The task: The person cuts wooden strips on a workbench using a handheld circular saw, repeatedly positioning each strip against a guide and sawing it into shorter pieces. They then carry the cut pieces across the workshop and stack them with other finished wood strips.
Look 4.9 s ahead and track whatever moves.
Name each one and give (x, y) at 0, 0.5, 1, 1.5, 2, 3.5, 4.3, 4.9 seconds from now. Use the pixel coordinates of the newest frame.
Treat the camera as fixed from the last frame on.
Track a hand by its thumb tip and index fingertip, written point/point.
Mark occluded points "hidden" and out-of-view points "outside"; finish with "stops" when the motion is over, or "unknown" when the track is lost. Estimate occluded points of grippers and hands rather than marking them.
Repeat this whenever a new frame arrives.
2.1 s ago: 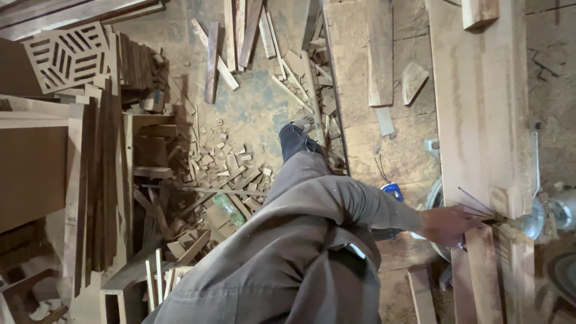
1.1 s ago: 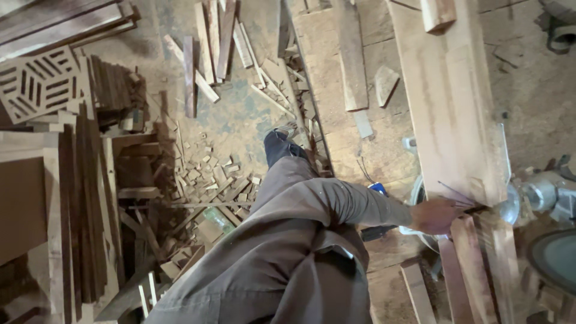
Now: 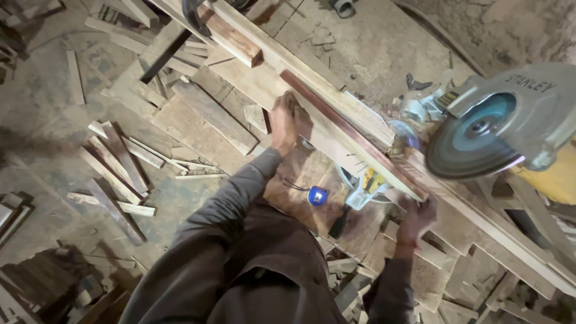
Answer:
pale wooden strip with reddish edge: (351, 140) (317, 122) (304, 111) (295, 116) (308, 120) (287, 122) (252, 222) (143, 171)
yellow and grey Stanley miter saw: (502, 121) (502, 121) (502, 121) (502, 121) (493, 152) (471, 152) stops
left hand: (295, 106)/(293, 92) (288, 100)/(284, 83) (316, 120)/(322, 95) (342, 144)/(365, 108) (347, 143)/(369, 111) (317, 147)/(341, 133) (253, 232)/(265, 209) (160, 187)/(162, 172)
right hand: (411, 197)/(422, 188) (396, 173)/(406, 168) (395, 180)/(409, 170) (542, 234)/(575, 226) outside (416, 186)/(431, 179) (360, 253)/(352, 255) (327, 284)/(331, 293)

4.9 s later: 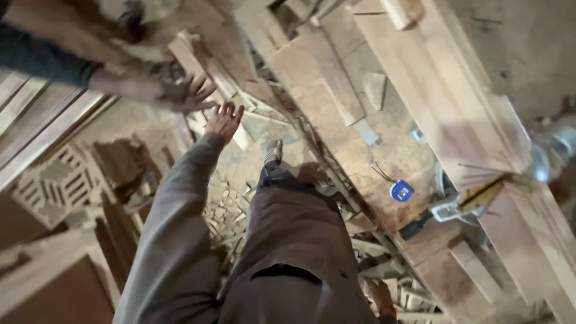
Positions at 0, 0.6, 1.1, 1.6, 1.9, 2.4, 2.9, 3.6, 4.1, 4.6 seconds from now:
pale wooden strip with reddish edge: (214, 93) (213, 78) (212, 65) stops
blue tape measure: (401, 191) (401, 191) (319, 161) (228, 121) (184, 98) hidden hidden hidden hidden hidden
left hand: (239, 120)/(245, 106) (297, 164)/(304, 154) (308, 155)/(317, 157) (208, 124)/(223, 115) (178, 103)/(186, 92) (250, 111)/(256, 114) (391, 190)/(395, 181) (378, 170)/(384, 160) (380, 182)/(404, 174) (378, 159)/(394, 155)
right hand: (359, 266)/(358, 275) (382, 221)/(397, 217) (316, 173)/(329, 153) (317, 141)/(326, 127) (335, 164)/(341, 159) (404, 233)/(405, 230) (430, 233)/(434, 228) (421, 233)/(425, 230) (398, 204)/(396, 204) (397, 208)/(393, 215)

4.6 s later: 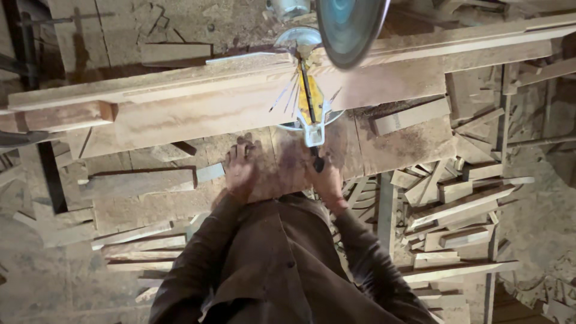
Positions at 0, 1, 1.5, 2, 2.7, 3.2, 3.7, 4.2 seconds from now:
grey-brown tapered wood piece: (140, 183) (139, 184) (154, 187) (236, 141) (247, 103) (246, 109) (227, 179) (200, 182)
left hand: (252, 158)/(255, 142) (161, 198)/(154, 170) (158, 193)/(158, 185) (241, 158)/(231, 123) (251, 119)/(257, 93) (258, 123)/(260, 97) (239, 187)/(238, 166) (222, 225)/(214, 215)
right hand: (307, 161)/(316, 164) (321, 144)/(309, 151) (319, 146)/(309, 150) (315, 144)/(306, 149) (315, 144)/(305, 148) (316, 142)/(305, 148) (318, 141)/(308, 145) (324, 136)/(313, 142)

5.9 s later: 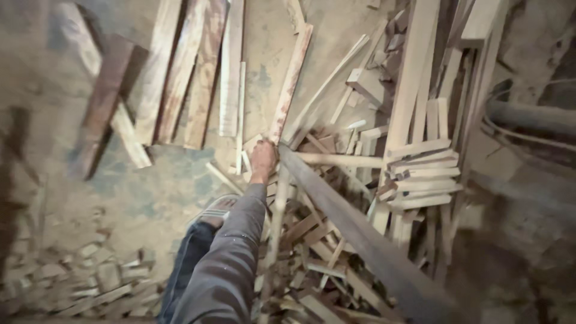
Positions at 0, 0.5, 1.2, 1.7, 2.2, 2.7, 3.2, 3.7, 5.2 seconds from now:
pale wooden strip with reddish edge: (290, 86) (268, 123) outside outside outside outside outside outside outside
left hand: (286, 134)/(273, 133) (261, 141)/(253, 151) outside outside outside outside outside outside outside

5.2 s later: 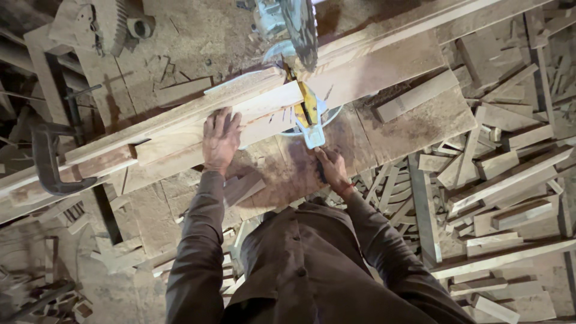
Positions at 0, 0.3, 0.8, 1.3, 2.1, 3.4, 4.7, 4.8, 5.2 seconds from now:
pale wooden strip with reddish edge: (220, 124) (220, 123) (220, 122) (221, 121) (225, 118) (210, 131) stops
grey-brown tapered wood piece: (237, 190) (237, 190) (237, 190) (237, 190) (237, 190) (237, 190) (211, 210) (209, 197) (228, 200)
dark metal C-clamp: (45, 158) (45, 158) (45, 158) (45, 158) (45, 158) (71, 144) (52, 160) (49, 161) (43, 153)
left hand: (239, 129)/(241, 111) (240, 127)/(241, 110) (241, 126)/(241, 110) (242, 126)/(241, 109) (236, 127)/(230, 110) (64, 161)/(66, 159) (51, 172)/(52, 176) (50, 171)/(45, 173) (47, 164)/(55, 165)
right hand: (317, 147)/(311, 153) (316, 148)/(310, 155) (315, 159)/(321, 162) (308, 167)/(316, 173) (304, 109)/(301, 97) (43, 84)/(68, 90) (229, 218)/(217, 195) (230, 213)/(215, 196) (252, 214)/(247, 193)

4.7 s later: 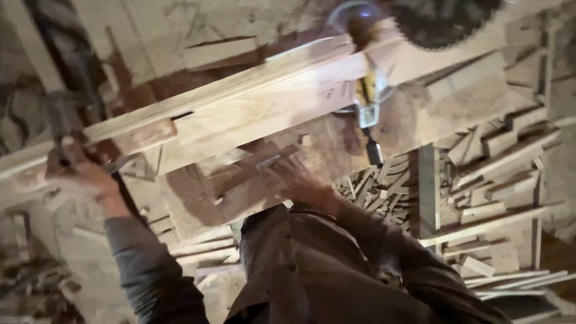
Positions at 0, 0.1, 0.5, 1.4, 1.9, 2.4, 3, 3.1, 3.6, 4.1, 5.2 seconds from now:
grey-brown tapered wood piece: (256, 183) (254, 169) (281, 173) (430, 51) (429, 60) (435, 65) (443, 98) (443, 98) (443, 98) (443, 98) hidden
yellow and grey Stanley miter saw: (445, 16) (445, 16) (445, 16) (445, 16) (445, 16) (445, 16) (445, 16) (445, 16) (445, 16) hidden (430, 53)
dark metal C-clamp: (63, 121) (60, 123) (55, 114) (56, 115) (55, 114) (55, 113) (54, 112) (55, 113) (57, 109) (60, 109) (67, 114)
left hand: (66, 137)/(66, 142) (66, 136)/(58, 138) (62, 127)/(71, 128) (61, 123)/(68, 128) (63, 125)/(71, 131) (64, 126)/(73, 131) (63, 128)/(69, 130) (63, 128)/(70, 129) (64, 125)/(74, 130) (68, 125)/(75, 128) (67, 118)/(68, 119)
right hand: (277, 190)/(265, 167) (275, 186)/(261, 167) (306, 187)/(297, 165) (400, 52)/(404, 51) (401, 56)/(411, 56) (400, 67)/(401, 76) (368, 84)/(382, 74) (351, 82)/(360, 69) (470, 12)/(479, 2) unknown

